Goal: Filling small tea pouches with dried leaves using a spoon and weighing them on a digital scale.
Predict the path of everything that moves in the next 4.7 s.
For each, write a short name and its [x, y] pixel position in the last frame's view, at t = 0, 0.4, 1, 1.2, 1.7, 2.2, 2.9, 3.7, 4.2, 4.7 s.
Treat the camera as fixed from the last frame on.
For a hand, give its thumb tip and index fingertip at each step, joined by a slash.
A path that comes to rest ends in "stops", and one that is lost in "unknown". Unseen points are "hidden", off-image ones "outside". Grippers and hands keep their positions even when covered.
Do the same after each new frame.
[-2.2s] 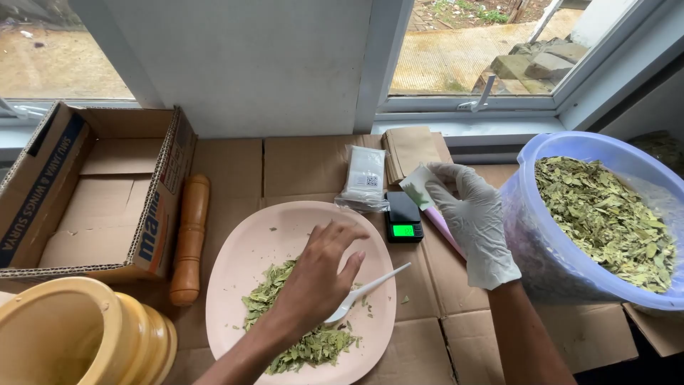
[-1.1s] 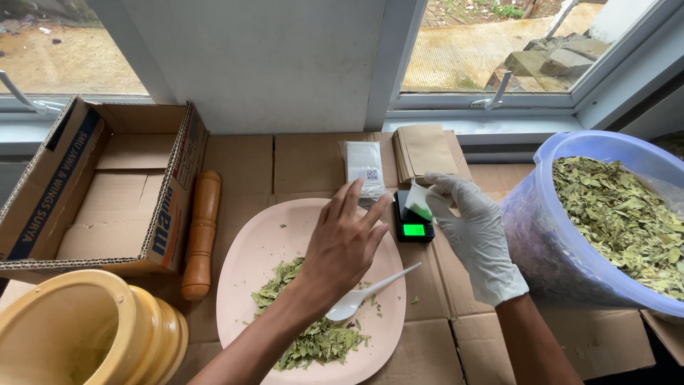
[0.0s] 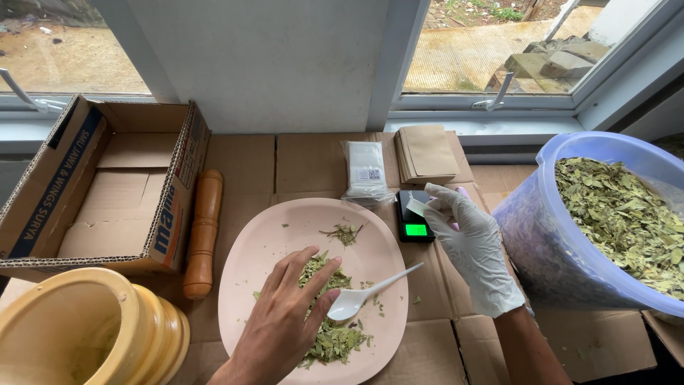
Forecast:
filled white tea pouch: [418, 206] [417, 207] [414, 210] [414, 211] [414, 212] [415, 211] [376, 245] [351, 293] [346, 290] [349, 285]
left hand: [335, 295]/[338, 261] [335, 296]/[338, 259] [335, 298]/[338, 261] [335, 299]/[338, 262] [336, 304]/[338, 267] [333, 304]/[335, 269] [377, 264]/[376, 265] [343, 275]/[344, 276] [337, 262]/[343, 271] [342, 254]/[344, 260]
right hand: [428, 214]/[427, 191] [426, 214]/[427, 191] [420, 218]/[421, 193] [419, 222]/[418, 196] [420, 221]/[421, 195] [424, 220]/[420, 196] [400, 229]/[392, 194] [359, 257]/[355, 236] [361, 268]/[356, 244] [362, 265]/[356, 243]

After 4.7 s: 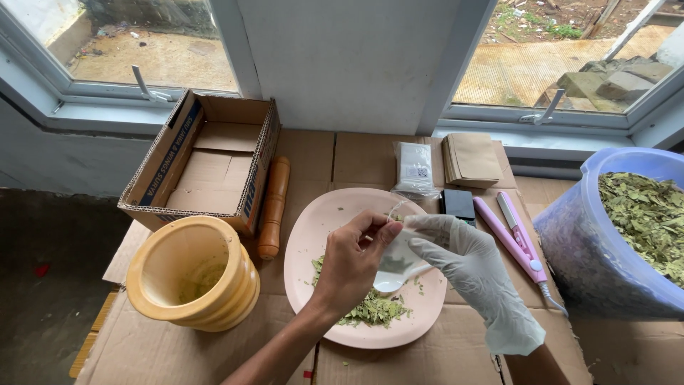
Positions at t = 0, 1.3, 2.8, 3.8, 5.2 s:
filled white tea pouch: [401, 257] [203, 98] [214, 105] [212, 100] [209, 90]
left hand: [399, 228]/[399, 235] [219, 111]/[206, 109] [215, 100]/[214, 100] [209, 93]/[215, 89] [211, 121]/[207, 61]
right hand: [413, 242]/[408, 225] [222, 98]/[222, 91] [230, 102]/[228, 103] [232, 91]/[229, 91] [247, 112]/[228, 83]

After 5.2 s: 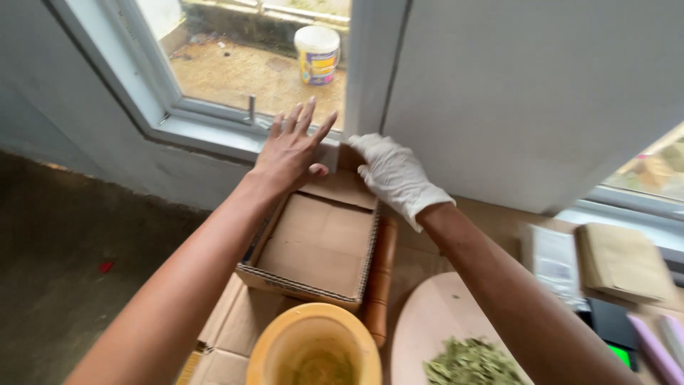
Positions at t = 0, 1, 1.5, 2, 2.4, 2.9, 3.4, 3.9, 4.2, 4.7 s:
plastic pack of empty pouches: [555, 264] [555, 264] [555, 264] [555, 264] [579, 252] [577, 246] [577, 242] [564, 239] [560, 239] [565, 245]
left hand: [323, 173]/[334, 113] [493, 318]/[500, 284] [523, 348]/[529, 326] [542, 286]/[549, 265] [542, 281]/[556, 271] [546, 256]/[561, 250] [547, 250]/[577, 241] [553, 250]/[572, 246] [550, 260]/[564, 249] [544, 259]/[548, 257]
right hand: [361, 169]/[348, 136] [535, 337]/[527, 307] [592, 383]/[592, 365] [587, 302]/[588, 295] [579, 290]/[581, 280] [573, 281]/[576, 264] [577, 271]/[580, 255] [562, 273]/[565, 263] [558, 274]/[562, 264] [557, 277]/[556, 259]

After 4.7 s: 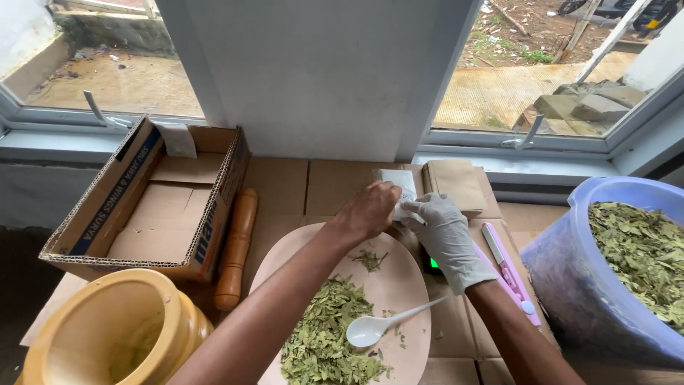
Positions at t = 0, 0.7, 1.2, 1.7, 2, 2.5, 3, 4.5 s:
empty white tea pouch: hidden hidden hidden hidden hidden [414, 212] [420, 216] [322, 328]
left hand: [389, 208]/[393, 206] [391, 207]/[395, 205] [398, 214]/[399, 200] [399, 217]/[405, 201] [397, 213]/[404, 204] [401, 213]/[407, 200] [400, 220]/[401, 220] [324, 321]/[317, 284]
right hand: [406, 222]/[402, 207] [414, 217]/[411, 206] [405, 219]/[404, 202] [410, 211]/[413, 207] [423, 219]/[418, 210] [419, 215]/[419, 207] [431, 206]/[435, 196] [337, 326]/[325, 308]

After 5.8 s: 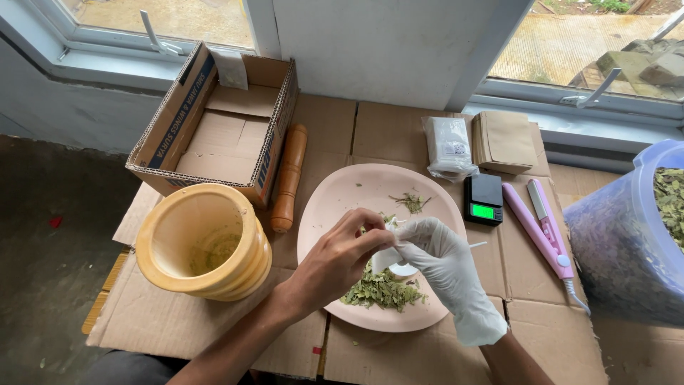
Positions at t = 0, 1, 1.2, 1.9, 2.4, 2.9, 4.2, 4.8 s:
empty white tea pouch: [387, 253] [391, 244] [393, 249] [400, 268] [390, 259] [386, 259] [381, 263] [395, 233]
left hand: [379, 243]/[397, 246] [407, 265]/[408, 222] [407, 271]/[409, 224] [409, 287]/[423, 252] [402, 295]/[408, 239] [383, 237]/[384, 239] [386, 236]/[389, 238] [371, 229]/[372, 205]
right hand: [393, 244]/[395, 234] [405, 249]/[408, 244] [403, 258]/[407, 247] [395, 284]/[401, 285] [411, 274]/[411, 279] [405, 273]/[407, 281] [393, 290]/[393, 279] [398, 270]/[397, 248]

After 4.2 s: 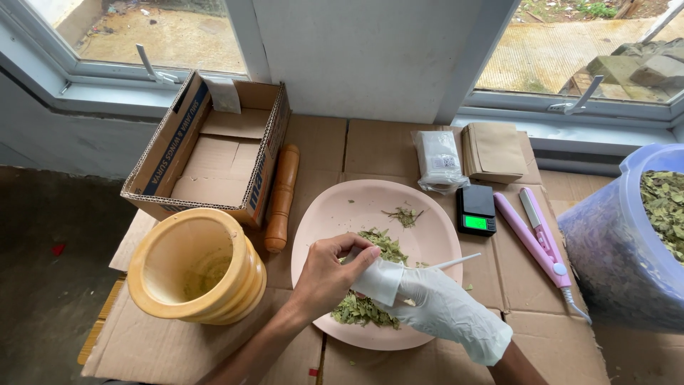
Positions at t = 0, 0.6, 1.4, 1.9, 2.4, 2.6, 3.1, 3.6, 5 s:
empty white tea pouch: [376, 278] [387, 247] [371, 279] [369, 271] [377, 264] [375, 271] [368, 265] [376, 250] [378, 263]
left hand: [377, 251]/[381, 254] [362, 245]/[362, 221] [366, 245]/[377, 259] [351, 235]/[362, 241] [358, 236]/[368, 253] [362, 241]/[367, 258] [351, 236]/[358, 253] [363, 245]/[357, 219] [390, 282]/[398, 259]
right hand: [391, 305]/[391, 294] [394, 285]/[392, 262] [385, 301]/[379, 278] [397, 299]/[385, 288] [394, 293]/[402, 293] [383, 294]/[377, 284] [379, 300]/[368, 277] [403, 255]/[398, 257] [392, 266]/[385, 269]

